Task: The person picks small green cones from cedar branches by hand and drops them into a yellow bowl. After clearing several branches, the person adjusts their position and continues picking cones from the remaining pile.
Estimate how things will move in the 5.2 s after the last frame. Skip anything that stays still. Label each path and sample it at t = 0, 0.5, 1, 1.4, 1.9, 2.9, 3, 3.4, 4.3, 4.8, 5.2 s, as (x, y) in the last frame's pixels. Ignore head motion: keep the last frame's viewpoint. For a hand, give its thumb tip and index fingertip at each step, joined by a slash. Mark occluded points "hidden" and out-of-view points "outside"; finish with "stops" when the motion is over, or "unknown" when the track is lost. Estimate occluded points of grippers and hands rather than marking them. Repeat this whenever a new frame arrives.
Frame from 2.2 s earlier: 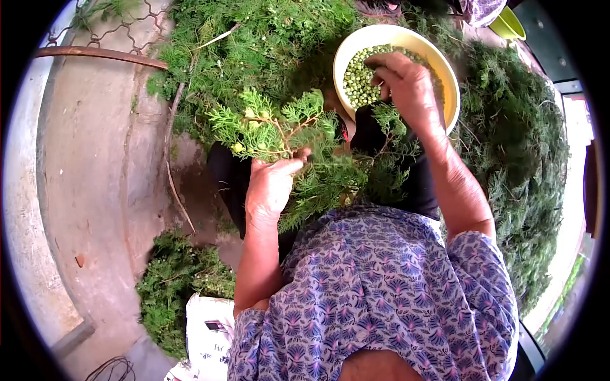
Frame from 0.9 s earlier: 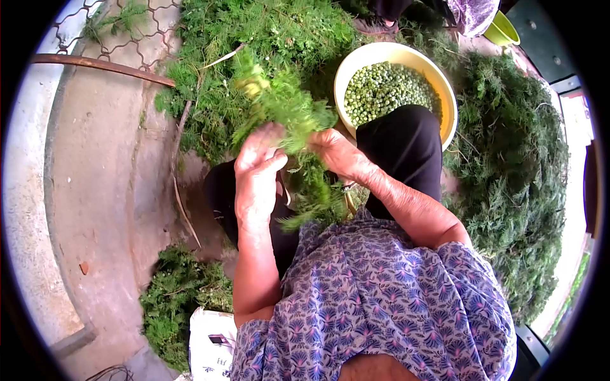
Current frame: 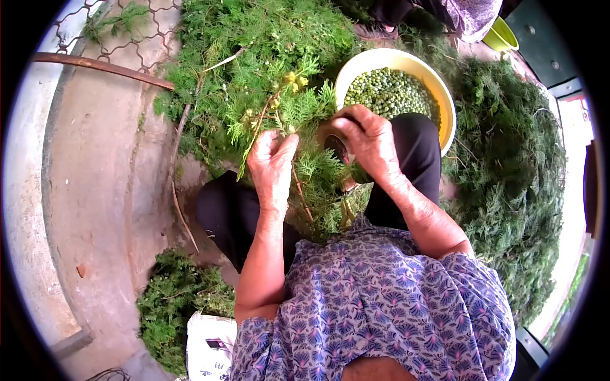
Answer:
cedar branch with green cones: (291, 141) (290, 138) (294, 135) (292, 140) (293, 146) (293, 158) (294, 158) (300, 160) (293, 171) (292, 159) (306, 148)
left hand: (295, 138)/(287, 133) (292, 138)/(290, 137) (298, 136)/(300, 131) (286, 133)/(285, 140) (273, 139)/(273, 136) (274, 140)/(266, 148) (274, 139)/(267, 146) (276, 140)/(276, 147) (258, 147)/(269, 144) (264, 137)/(270, 135) (282, 134)/(284, 135)
right hand: (336, 125)/(336, 123) (320, 113)/(317, 120) (298, 127)/(297, 113) (330, 90)/(323, 101) (338, 107)/(333, 113) (315, 118)/(312, 122) (312, 119)/(312, 125) (334, 96)/(333, 99) (328, 109)/(323, 110) (335, 93)/(329, 108) (383, 80)/(382, 67)

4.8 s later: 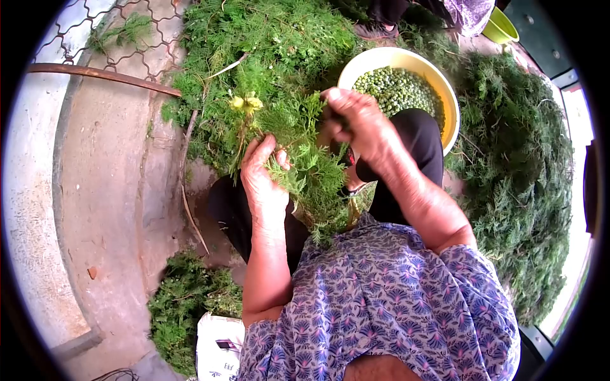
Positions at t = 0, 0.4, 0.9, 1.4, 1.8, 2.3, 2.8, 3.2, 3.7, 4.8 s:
cedar branch with green cones: (294, 157) (306, 146) (314, 145) (307, 152) (283, 155) (214, 86) (248, 186) (296, 179) (304, 162) (295, 180)
left hand: (266, 137)/(271, 135) (283, 134)/(284, 135) (294, 136)/(296, 135) (303, 149)/(304, 144) (254, 130)/(256, 124) (198, 95)/(190, 83) (237, 183)/(234, 183) (298, 174)/(295, 170) (320, 166)/(314, 165) (309, 176)/(308, 171)
right hand: (331, 92)/(326, 107) (379, 77)/(377, 64) (340, 126)/(318, 109) (331, 134)/(320, 126) (295, 104)/(291, 109) (369, 53)/(353, 53) (409, 86)/(406, 77) (321, 172)/(319, 148) (387, 126)/(384, 120) (336, 166)/(332, 160)

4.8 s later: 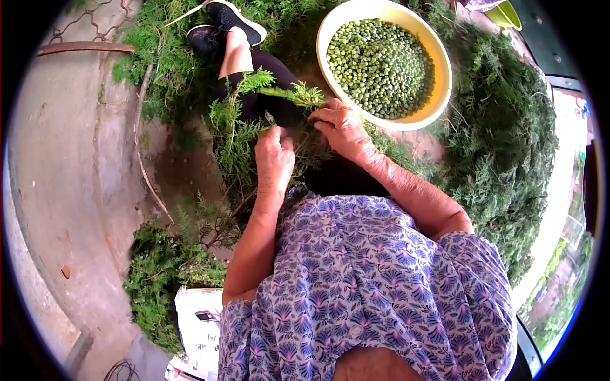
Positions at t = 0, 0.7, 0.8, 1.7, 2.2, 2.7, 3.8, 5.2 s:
cedar branch with green cones: (267, 143) (265, 151) (266, 151) (277, 141) (277, 142) (288, 143) (287, 148) (288, 148)
left hand: (284, 138)/(282, 132) (299, 137)/(297, 132) (302, 132)/(300, 126) (321, 117)/(324, 110) (328, 121)/(327, 113) (349, 120)/(351, 123) (340, 137)/(334, 127) (348, 137)/(345, 134)
right hand: (318, 127)/(313, 118) (311, 148)/(310, 143) (310, 150)/(309, 145) (334, 105)/(330, 102) (339, 103)/(337, 96) (356, 100)/(349, 95) (352, 139)/(345, 102) (335, 105)/(334, 105)

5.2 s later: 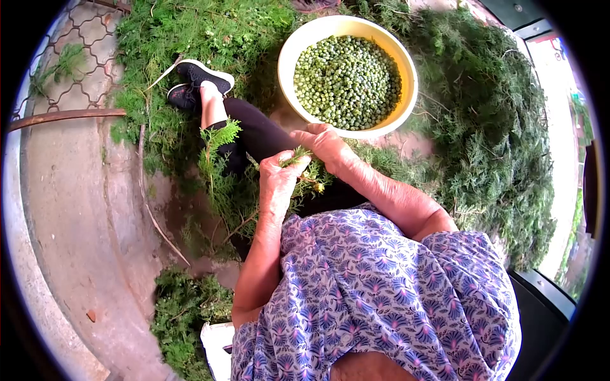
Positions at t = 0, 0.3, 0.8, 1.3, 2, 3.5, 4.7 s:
cedar branch with green cones: (259, 181) (264, 180) (258, 178) (258, 173) (254, 170) (247, 173) (244, 158)
left hand: (307, 158)/(305, 156) (304, 161)/(302, 159) (285, 154)/(284, 149) (291, 157)/(287, 148) (265, 147)/(266, 147) (269, 149)/(269, 147) (267, 158)/(264, 157)
right hand: (291, 133)/(296, 133) (316, 116)/(315, 118) (381, 78)/(381, 77) (292, 156)/(289, 141) (363, 82)/(361, 72) (296, 127)/(295, 123) (271, 144)/(270, 143)

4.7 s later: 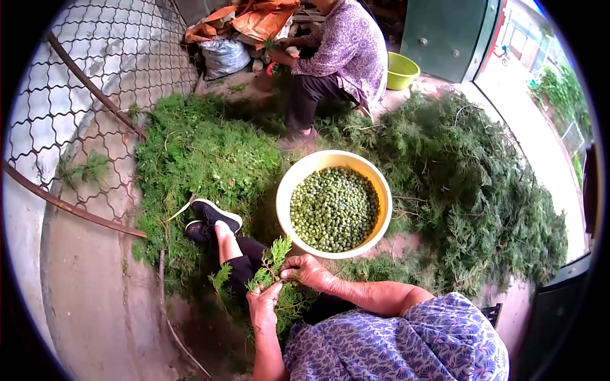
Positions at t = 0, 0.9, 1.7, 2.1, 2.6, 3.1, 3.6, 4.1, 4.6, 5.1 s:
cedar branch with green cones: (262, 286) (257, 290) (263, 300) (261, 300) (265, 299) (260, 299) (253, 306) (254, 305) (262, 304) (260, 313)
left hand: (279, 285)/(277, 284) (268, 284)/(265, 283) (280, 285)/(279, 285) (266, 282)/(263, 286) (271, 285)/(270, 283) (266, 285)/(264, 282) (271, 286)/(268, 289) (260, 283)/(260, 284) (284, 276)/(287, 274) (272, 277)/(263, 269)
right hand: (281, 275)/(280, 274) (276, 283)/(270, 278) (287, 280)/(282, 276) (310, 246)/(309, 244) (285, 275)/(280, 274) (300, 255)/(301, 253) (271, 286)/(267, 279) (283, 267)/(279, 267) (296, 252)/(288, 254) (287, 267)/(278, 267)

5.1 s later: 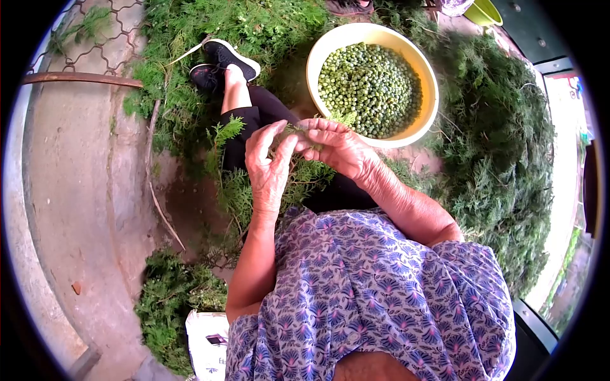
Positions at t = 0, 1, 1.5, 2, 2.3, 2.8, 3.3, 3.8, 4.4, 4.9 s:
cedar branch with green cones: (265, 181) (265, 181) (265, 181) (265, 181) (265, 181) (265, 181) (265, 181) (245, 202) (107, 205) (107, 210)
yellow bowl of green cones: (373, 85) (373, 85) (373, 85) (373, 85) (373, 85) (373, 85) (364, 89) (364, 92) (358, 92) (358, 92)
left hand: (288, 138)/(279, 124) (265, 141)/(264, 150) (275, 146)/(273, 146) (248, 141)/(258, 149) (292, 152)/(286, 150) (276, 151)/(275, 152) (236, 217)/(222, 208) (253, 228)/(230, 215) (169, 210)/(172, 205) (142, 184)/(151, 165)
right hand: (313, 128)/(300, 125) (307, 128)/(294, 126) (297, 137)/(285, 133) (302, 133)/(290, 130) (297, 136)/(286, 134) (293, 150)/(286, 146) (407, 73)/(407, 65) (393, 93)/(391, 88) (336, 113)/(329, 108) (288, 142)/(281, 139)

